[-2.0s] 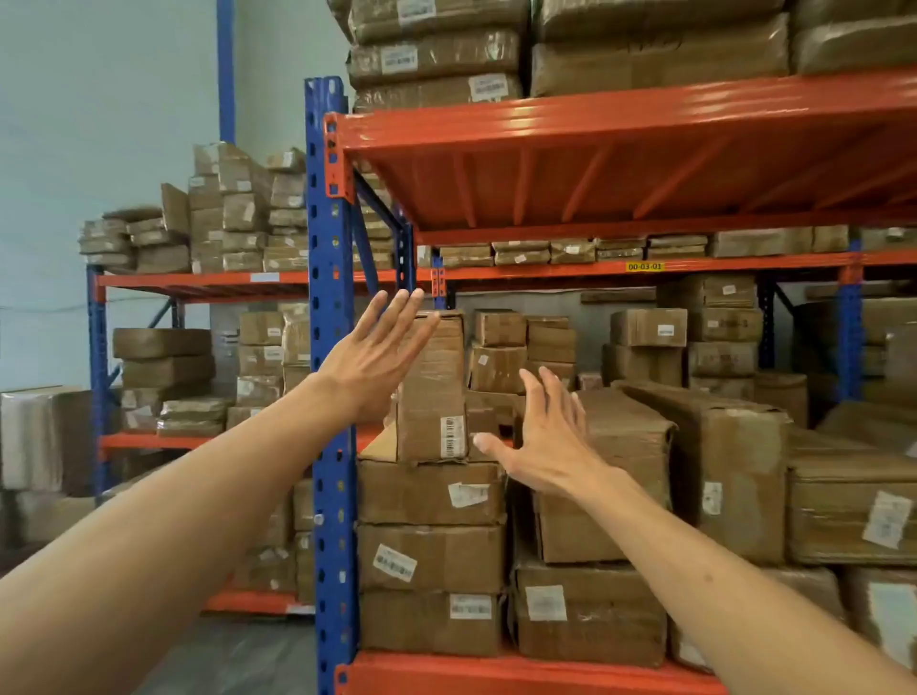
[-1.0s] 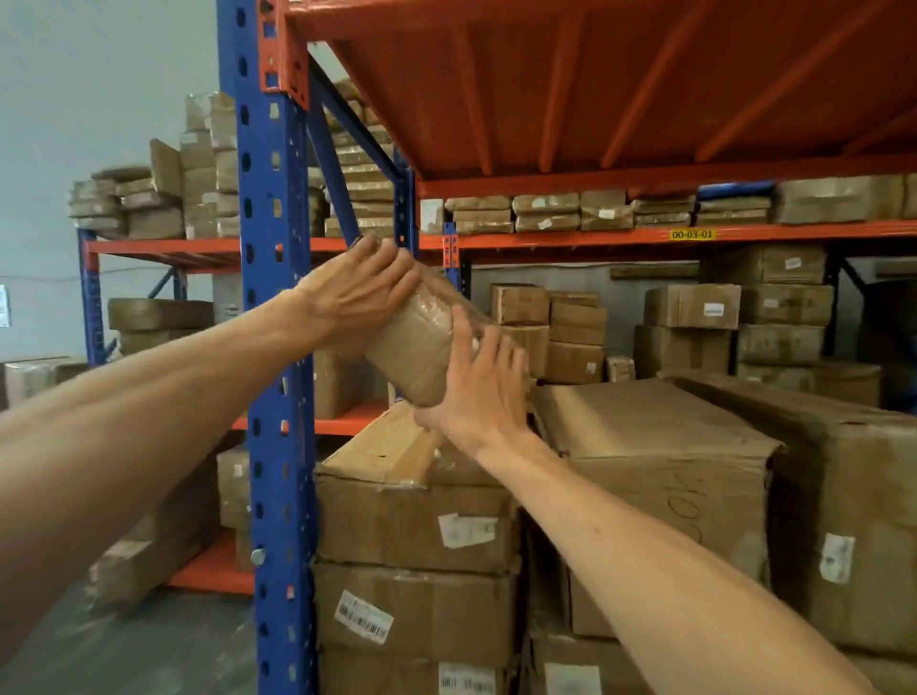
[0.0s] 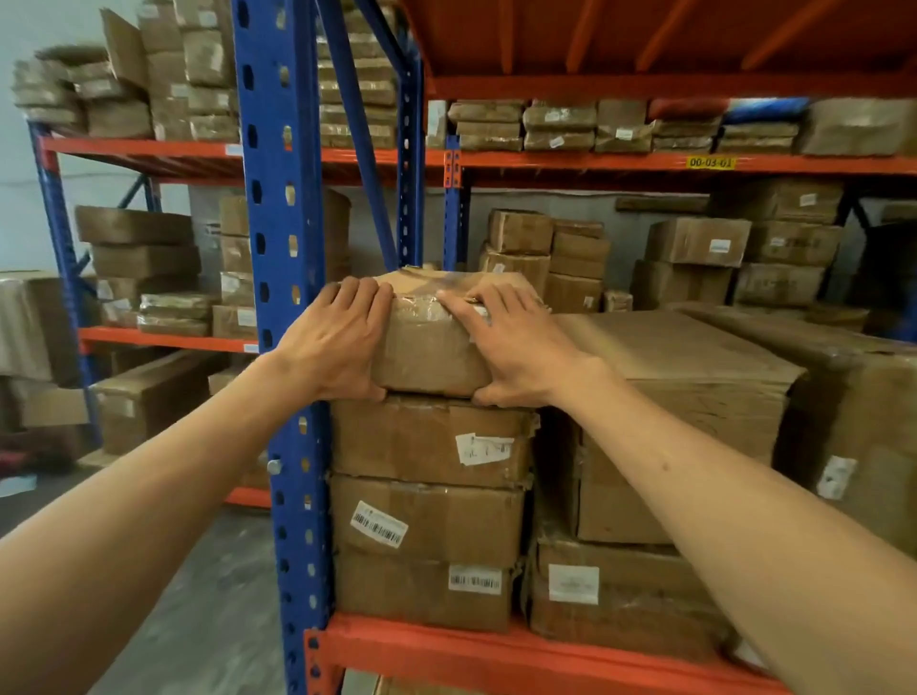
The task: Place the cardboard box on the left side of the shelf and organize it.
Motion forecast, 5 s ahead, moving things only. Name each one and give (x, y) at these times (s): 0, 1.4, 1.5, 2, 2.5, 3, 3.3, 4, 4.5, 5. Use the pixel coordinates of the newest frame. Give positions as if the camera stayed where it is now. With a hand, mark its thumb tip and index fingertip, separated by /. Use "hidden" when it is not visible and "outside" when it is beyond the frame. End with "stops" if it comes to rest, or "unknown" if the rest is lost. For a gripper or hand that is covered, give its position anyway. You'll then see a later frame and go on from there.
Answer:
cardboard box marked 4028: (673, 430) (661, 431) (661, 425) (652, 441) (644, 443) (632, 433) (645, 436) stops
slim cardboard box with small label: (853, 423) (853, 423) (853, 423) (853, 423) (853, 423) (853, 423) (835, 435) (800, 425) (779, 368) (749, 275)
left hand: (387, 399)/(380, 293) (587, 356)/(560, 373) (571, 355)/(545, 370) (544, 484)/(552, 476) (607, 385)/(584, 323) (589, 443)/(590, 343) (738, 375)/(822, 272) (794, 406)/outside (735, 317)/(874, 259) (705, 293)/(805, 165)
right hand: (471, 394)/(443, 286) (768, 451)/(735, 469) (776, 418)/(750, 442) (726, 347)/(744, 323) (646, 449)/(694, 365) (769, 423)/(781, 326) (902, 427)/outside (777, 515)/outside (778, 439)/outside (801, 379)/outside

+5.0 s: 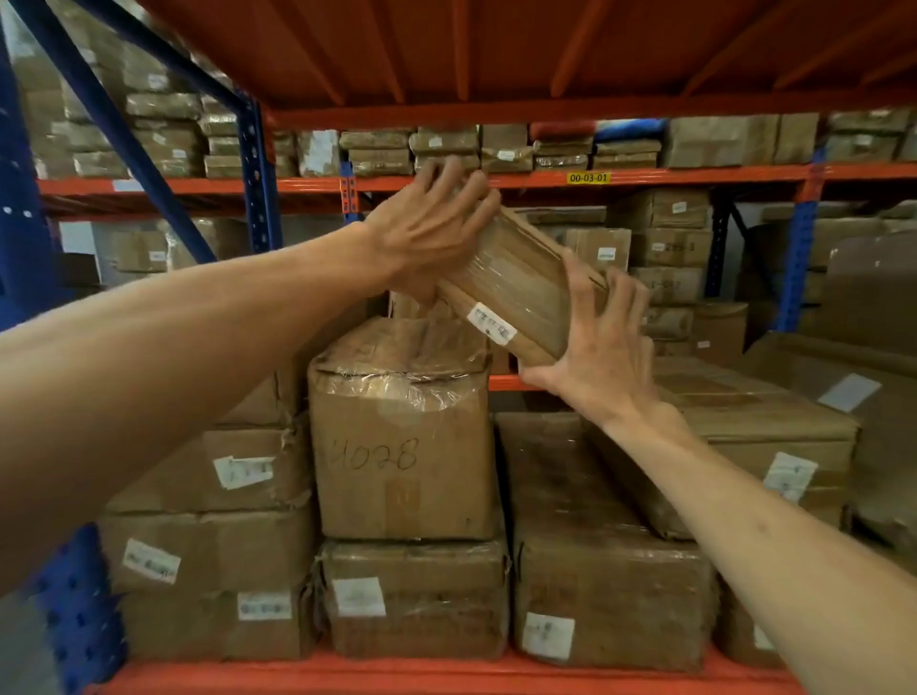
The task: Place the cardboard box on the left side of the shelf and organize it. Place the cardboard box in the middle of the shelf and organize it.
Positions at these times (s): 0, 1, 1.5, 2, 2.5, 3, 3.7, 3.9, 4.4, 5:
slim cardboard box with small label: (513, 284) (405, 288) (249, 239) (172, 266) (178, 274) (182, 271) (416, 269) stops
taped cardboard box with slanted label: (752, 444) (752, 444) (752, 444) (752, 444) (752, 444) (752, 444) (752, 444) (736, 456) (724, 448) (589, 430)
left hand: (428, 304)/(479, 186) (350, 354)/(332, 232) (197, 304)/(159, 172) (128, 332)/(88, 211) (121, 339)/(106, 213) (181, 331)/(114, 212) (620, 440)/(607, 343) (717, 438)/(652, 388) (642, 403)/(640, 421) (526, 461)/(514, 464)
right hand: (516, 377)/(570, 254) (458, 365)/(447, 234) (317, 328)/(304, 188) (232, 314)/(189, 198) (253, 321)/(208, 207) (252, 321)/(237, 212) (781, 377)/(831, 348) (838, 402)/(861, 438) (802, 375)/(776, 389) (626, 373)/(622, 337)

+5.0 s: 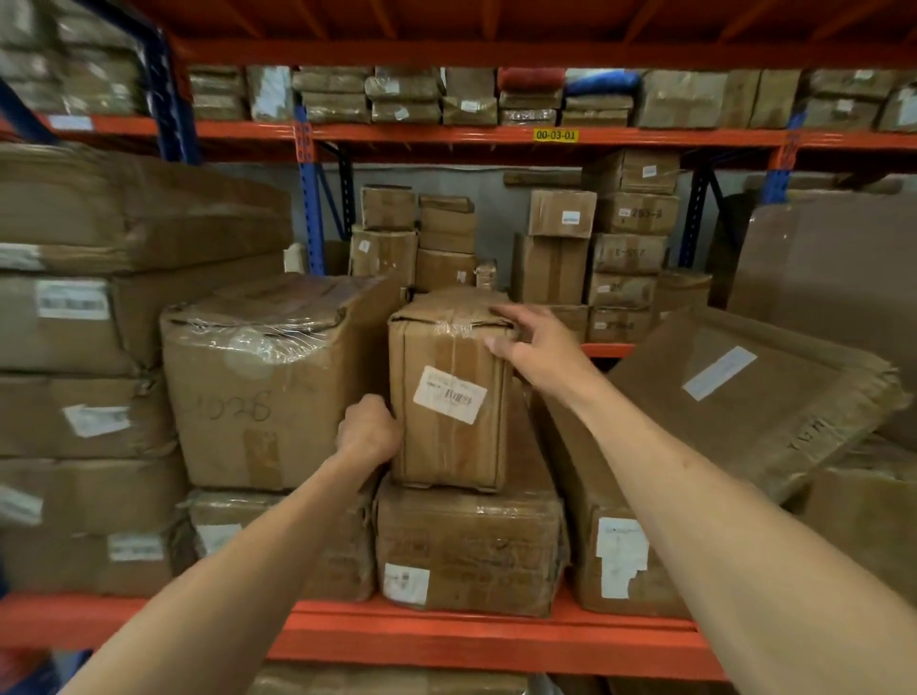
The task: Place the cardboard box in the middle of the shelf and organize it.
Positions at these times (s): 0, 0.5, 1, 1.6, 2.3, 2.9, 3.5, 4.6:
taped cardboard box with slanted label: (451, 390) (434, 395) (426, 401) (438, 402) (478, 376) stops
thin flat cardboard box: (752, 394) (752, 394) (752, 394) (752, 394) (826, 406) (689, 389) (639, 370) (592, 444)
left hand: (394, 419)/(386, 421) (452, 349)/(424, 306) (424, 384)/(419, 298) (441, 386)/(432, 301) (754, 403)/(815, 317) (611, 386)/(604, 339) (553, 395)/(538, 325) (489, 467)/(508, 430)
right hand: (482, 334)/(491, 298) (430, 413)/(477, 361) (421, 417)/(470, 374) (591, 411)/(618, 364) (760, 435)/(821, 431) (688, 454)/(701, 373) (681, 393)/(669, 330) (612, 430)/(629, 434)

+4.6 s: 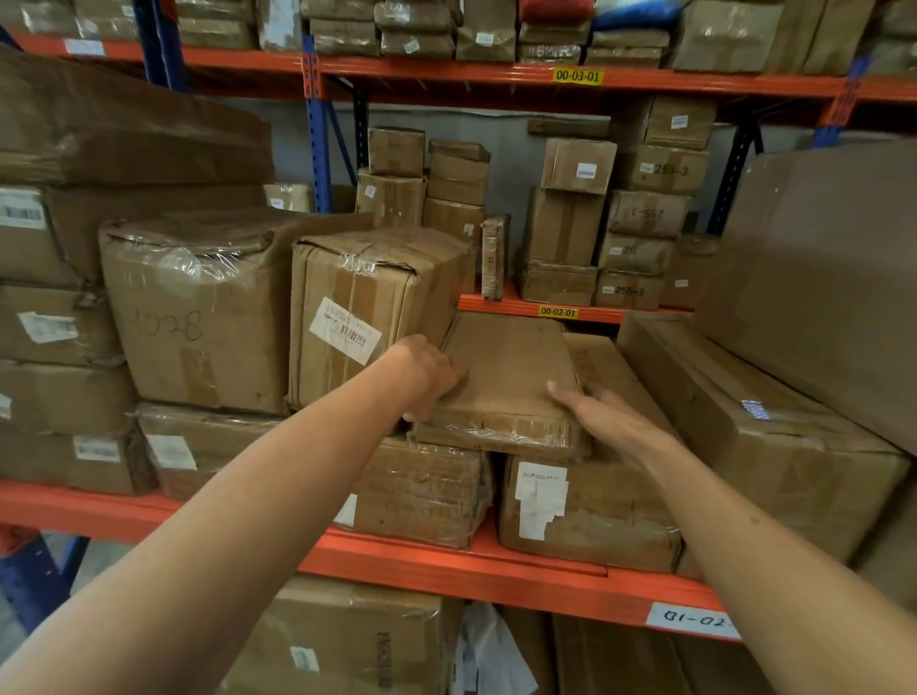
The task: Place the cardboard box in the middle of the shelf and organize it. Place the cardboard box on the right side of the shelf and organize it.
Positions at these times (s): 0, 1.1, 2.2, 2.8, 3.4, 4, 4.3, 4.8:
thin flat cardboard box: (502, 387) (597, 407) (597, 407) (597, 407) (597, 407) (597, 407) (597, 407) (559, 443)
large cardboard box marked 3503: (817, 287) (817, 287) (772, 252) (529, 322) (476, 327) stops
left hand: (416, 406)/(447, 374) (632, 331)/(627, 314) outside (537, 277)/(571, 304) (462, 219)/(420, 231) (484, 264)/(446, 233) (569, 387)/(630, 282) (578, 388)/(632, 261)
right hand: (536, 378)/(571, 388) (878, 356)/(860, 356) outside (782, 277)/(840, 247) (628, 281)/(691, 253) (698, 299)/(707, 270) (672, 412)/(661, 379) (560, 442)/(574, 469)

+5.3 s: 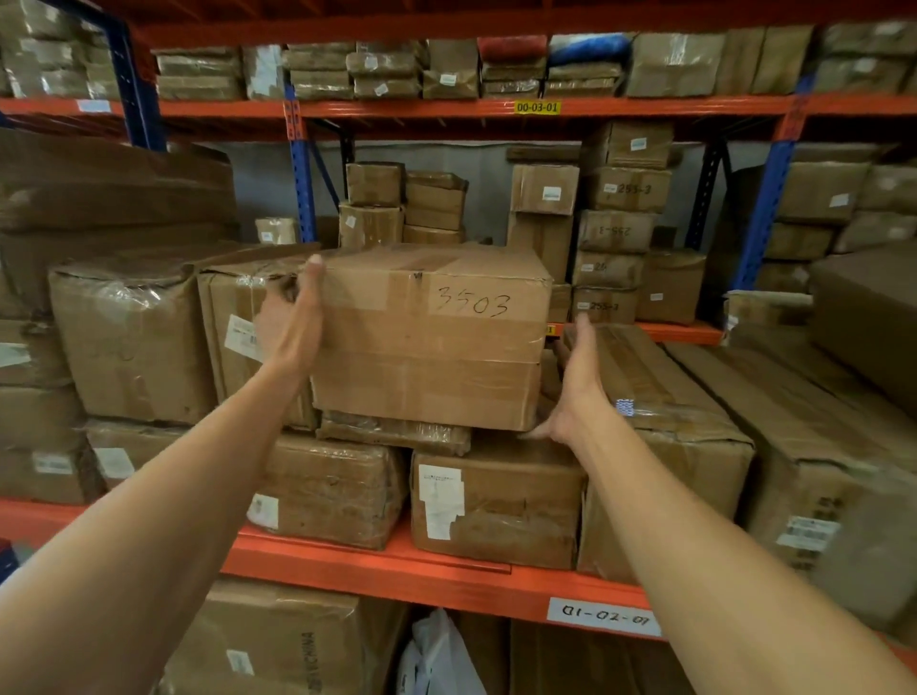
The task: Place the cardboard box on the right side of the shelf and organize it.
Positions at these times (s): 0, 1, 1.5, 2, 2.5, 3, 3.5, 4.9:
thin flat cardboard box: (394, 433) (394, 433) (394, 433) (409, 385) (442, 350) (335, 194) (262, 249) (269, 244)
large cardboard box marked 3503: (430, 341) (690, 316) (690, 338) (690, 338) (690, 338) (690, 338) (690, 338) (647, 343)
left hand: (319, 258)/(300, 279) (619, 263)/(578, 242) (514, 298)/(512, 310) (383, 400)/(343, 399) (399, 336)/(383, 342) (277, 180)/(263, 179) (211, 213)/(190, 224) (550, 254)/(572, 272)
right hand: (571, 319)/(533, 343) (916, 281)/(815, 293) (826, 232)/(855, 212) (442, 385)/(468, 404) (500, 339)/(509, 352) (403, 186)/(407, 207) (317, 225)/(331, 266) (779, 288)/(786, 307)

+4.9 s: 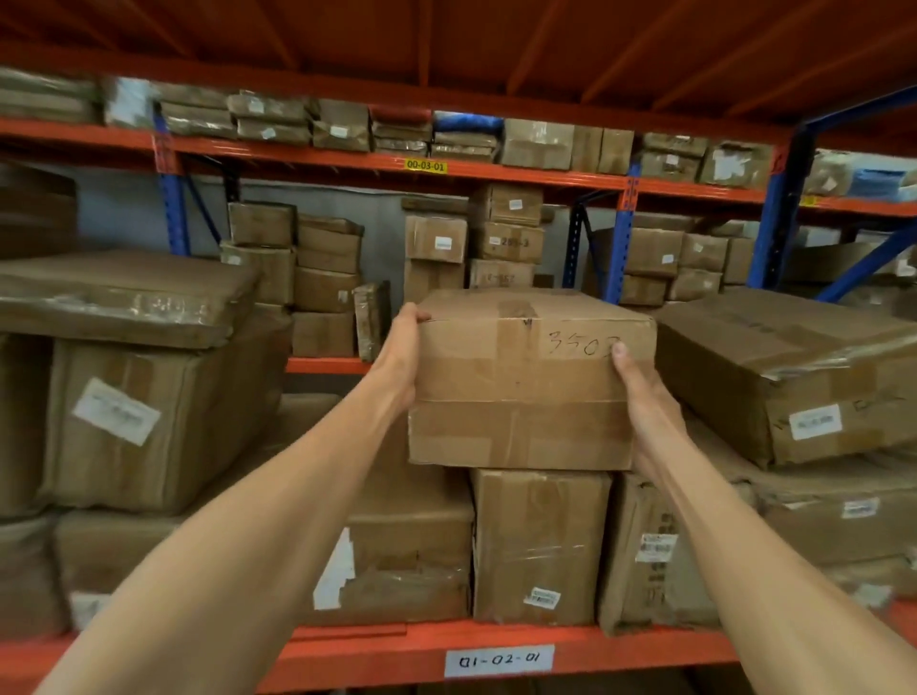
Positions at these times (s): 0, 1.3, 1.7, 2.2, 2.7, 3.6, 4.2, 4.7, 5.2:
thin flat cardboard box: (122, 298) (122, 298) (94, 294) (283, 306) (283, 332) (379, 330) stops
large cardboard box marked 3503: (527, 384) (334, 428) stops
cardboard box with barcode and black scribble: (795, 375) (795, 375) (795, 375) (795, 375) (795, 375) (795, 375) (831, 386) (832, 382) (639, 350)
left hand: (427, 311)/(447, 327) (26, 370)/outside (4, 253)/outside (208, 272)/(184, 279) (218, 301)/(175, 325) (620, 378)/(598, 343) (769, 350)/(740, 406) (815, 358)/(750, 378) (609, 294)/(557, 318)
right hand: (610, 342)/(622, 354) (301, 318)/(342, 295) (160, 264)/(195, 296) (341, 280)/(355, 300) (337, 301)/(372, 332) (795, 334)/(820, 349) outside outside/(897, 362) (712, 315)/(670, 346)

